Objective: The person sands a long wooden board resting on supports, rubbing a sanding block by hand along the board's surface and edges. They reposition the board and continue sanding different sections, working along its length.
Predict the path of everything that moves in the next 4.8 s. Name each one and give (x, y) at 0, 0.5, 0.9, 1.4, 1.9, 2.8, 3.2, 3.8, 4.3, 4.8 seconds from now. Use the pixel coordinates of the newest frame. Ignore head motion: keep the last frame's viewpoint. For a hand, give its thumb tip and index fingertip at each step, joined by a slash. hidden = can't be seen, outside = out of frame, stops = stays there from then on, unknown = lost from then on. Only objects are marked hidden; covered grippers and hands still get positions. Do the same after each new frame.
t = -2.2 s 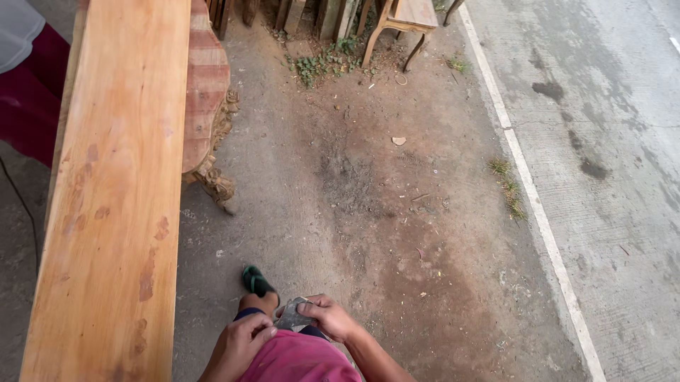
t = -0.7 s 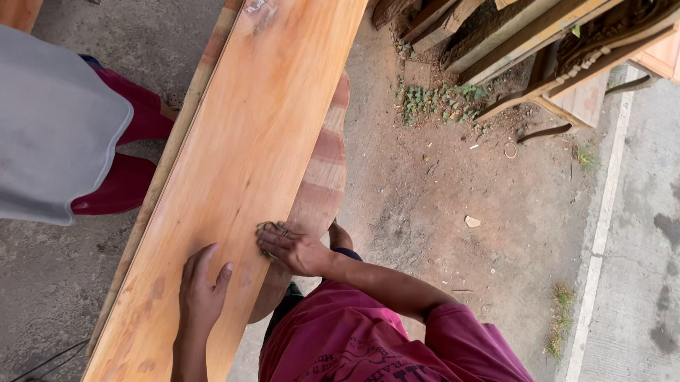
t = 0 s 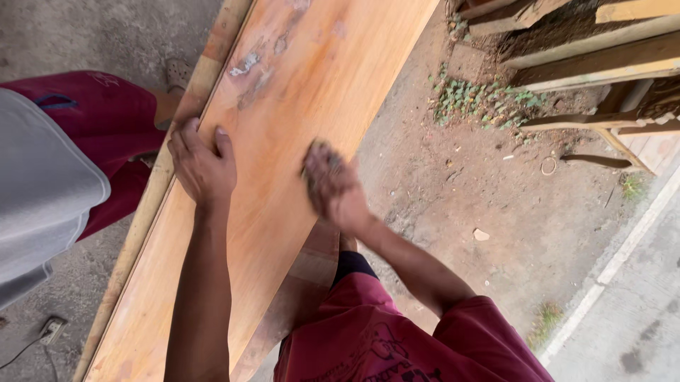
small worn sanding block: (319, 164) (382, 147) (353, 214) (341, 180) (347, 96) (349, 99) (367, 60) (374, 44) (331, 110) (329, 73)
long light-orange wooden board: (260, 180) (267, 188) (267, 200) (275, 200) (294, 214) (306, 199) (307, 198) (313, 198) (307, 201) (310, 204)
left hand: (220, 130)/(196, 119) (224, 129)/(201, 118) (234, 141)/(213, 137) (235, 145)/(219, 148) (242, 144)/(225, 149) (248, 148)/(230, 156) stops
right hand: (318, 178)/(314, 151) (378, 148)/(375, 143) (360, 209)/(348, 211) (336, 191)/(334, 170) (331, 140)/(329, 110) (351, 96)/(350, 77) (353, 80)/(354, 62) (359, 78)/(360, 61) (334, 124)/(330, 100) (327, 86)/(326, 64)

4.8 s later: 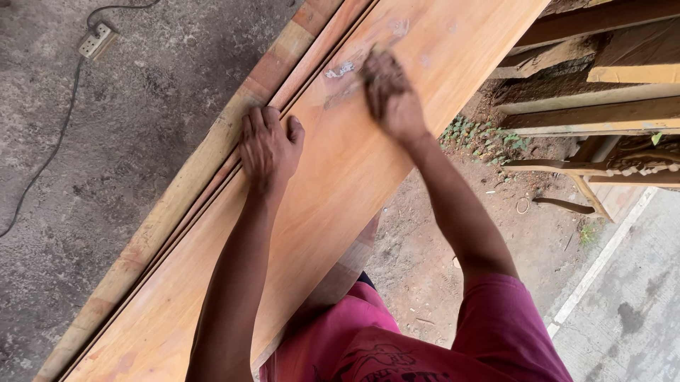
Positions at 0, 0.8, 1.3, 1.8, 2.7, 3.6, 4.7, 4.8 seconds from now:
small worn sanding block: (378, 64) (387, 23) (373, 58) (394, 44) (403, 92) (449, 38) (466, 26) (450, 40)
right hand: (375, 74)/(375, 55) (366, 49)/(371, 27) (376, 61)/(376, 44) (392, 53)/(394, 35) (402, 102)/(404, 81) (448, 45)/(454, 30) (448, 45)/(442, 39) (444, 50)/(445, 33)

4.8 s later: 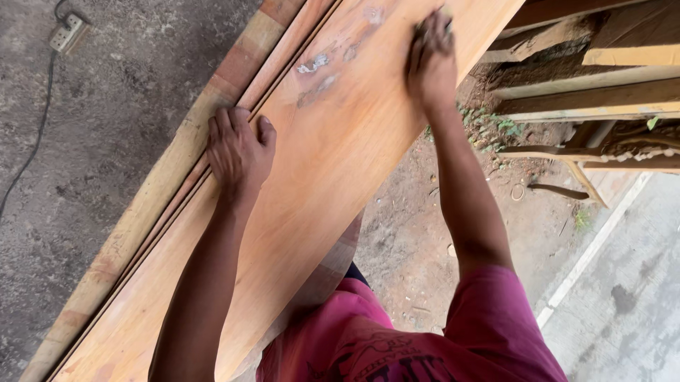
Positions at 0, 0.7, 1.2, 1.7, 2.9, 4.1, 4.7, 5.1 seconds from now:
small worn sanding block: (436, 23) (416, 39) (426, 36) (387, 78) (427, 31) (428, 14) (412, 42) (415, 30)
long light-orange wooden board: (282, 198) (281, 200) (283, 200) (281, 199) (283, 199) (283, 192) (285, 190) (288, 172)
left hand: (262, 118)/(245, 117) (262, 118)/(245, 119) (263, 116)/(245, 119) (264, 116)/(246, 118) (265, 114)/(247, 117) (255, 120)/(239, 118) (231, 139)/(218, 135) (254, 95)/(240, 105)
right hand: (429, 34)/(431, 16) (412, 55)/(415, 37) (407, 58)/(403, 45) (391, 81)/(388, 62) (406, 64)/(402, 52) (415, 42)/(419, 20) (396, 70)/(402, 43) (407, 53)/(411, 28)

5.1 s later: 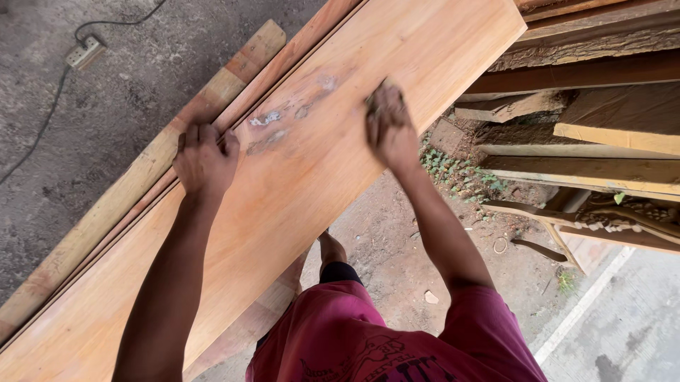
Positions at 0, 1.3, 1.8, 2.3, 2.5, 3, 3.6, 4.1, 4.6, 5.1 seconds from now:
small worn sanding block: (382, 93) (379, 97) (398, 75) (389, 79) (374, 97) (403, 66) (321, 205) (483, 53) (426, 78) (282, 144)
long light-orange wooden board: (250, 207) (258, 222) (288, 159) (283, 162) (274, 183) (266, 199) (267, 195) (262, 192) outside outside
left hand: (226, 133)/(212, 141) (236, 129)/(221, 135) (211, 136)/(210, 155) (217, 134)/(210, 139) (224, 126)/(213, 135) (235, 126)/(221, 135) (237, 124)/(221, 134) (228, 126)/(217, 133) (190, 182)/(155, 176) outside
right hand: (373, 112)/(379, 91) (378, 103)/(378, 86) (363, 92)/(383, 65) (364, 96)/(382, 71) (358, 108)/(366, 85) (380, 89)/(389, 70) (313, 226)/(315, 200) (467, 55)/(470, 43) (413, 78)/(417, 62) (277, 163)/(263, 144)

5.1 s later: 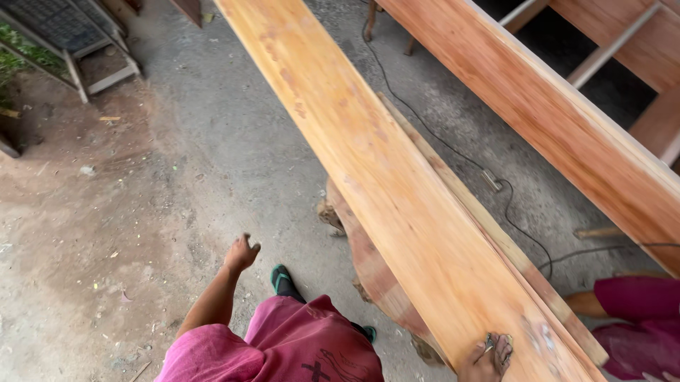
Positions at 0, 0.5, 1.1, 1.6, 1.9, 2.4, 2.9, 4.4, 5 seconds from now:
small worn sanding block: (498, 347) (393, 199) (304, 95) (266, 49) (270, 49) (259, 23) (257, 9) (198, 48) (204, 122)
left hand: (266, 239)/(250, 226) (185, 227)/(179, 228) (140, 245)/(140, 259) (131, 143)/(123, 152) (122, 132)/(111, 144) (126, 16)/(125, 19) (127, 48)/(123, 58) (200, 50)/(218, 54) (213, 125)/(216, 133)
right hand: (481, 338)/(495, 329) (381, 202)/(389, 189) (295, 102)/(299, 93) (258, 54)/(262, 46) (263, 55)/(268, 51) (250, 26)/(258, 22) (247, 10)/(257, 6) (189, 43)/(203, 45) (195, 108)/(204, 114)

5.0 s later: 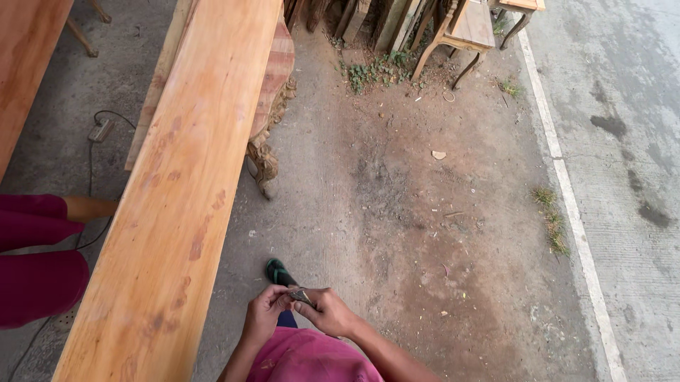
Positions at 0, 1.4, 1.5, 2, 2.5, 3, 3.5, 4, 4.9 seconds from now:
small worn sanding block: (299, 296) (261, 60) (265, 42) outside outside outside outside outside outside
long light-orange wooden board: (183, 180) (183, 180) (183, 180) (258, 178) (269, 169) (278, 162) (281, 155) stops
left hand: (293, 290)/(295, 286) (209, 108)/(225, 118) (212, 64)/(211, 61) (211, 28)/(203, 28) (214, 26)/(204, 25) (217, 22)/(208, 26) stops
right hand: (296, 307)/(292, 300) (270, 75)/(260, 66) (270, 51)/(262, 43) outside outside outside outside outside outside

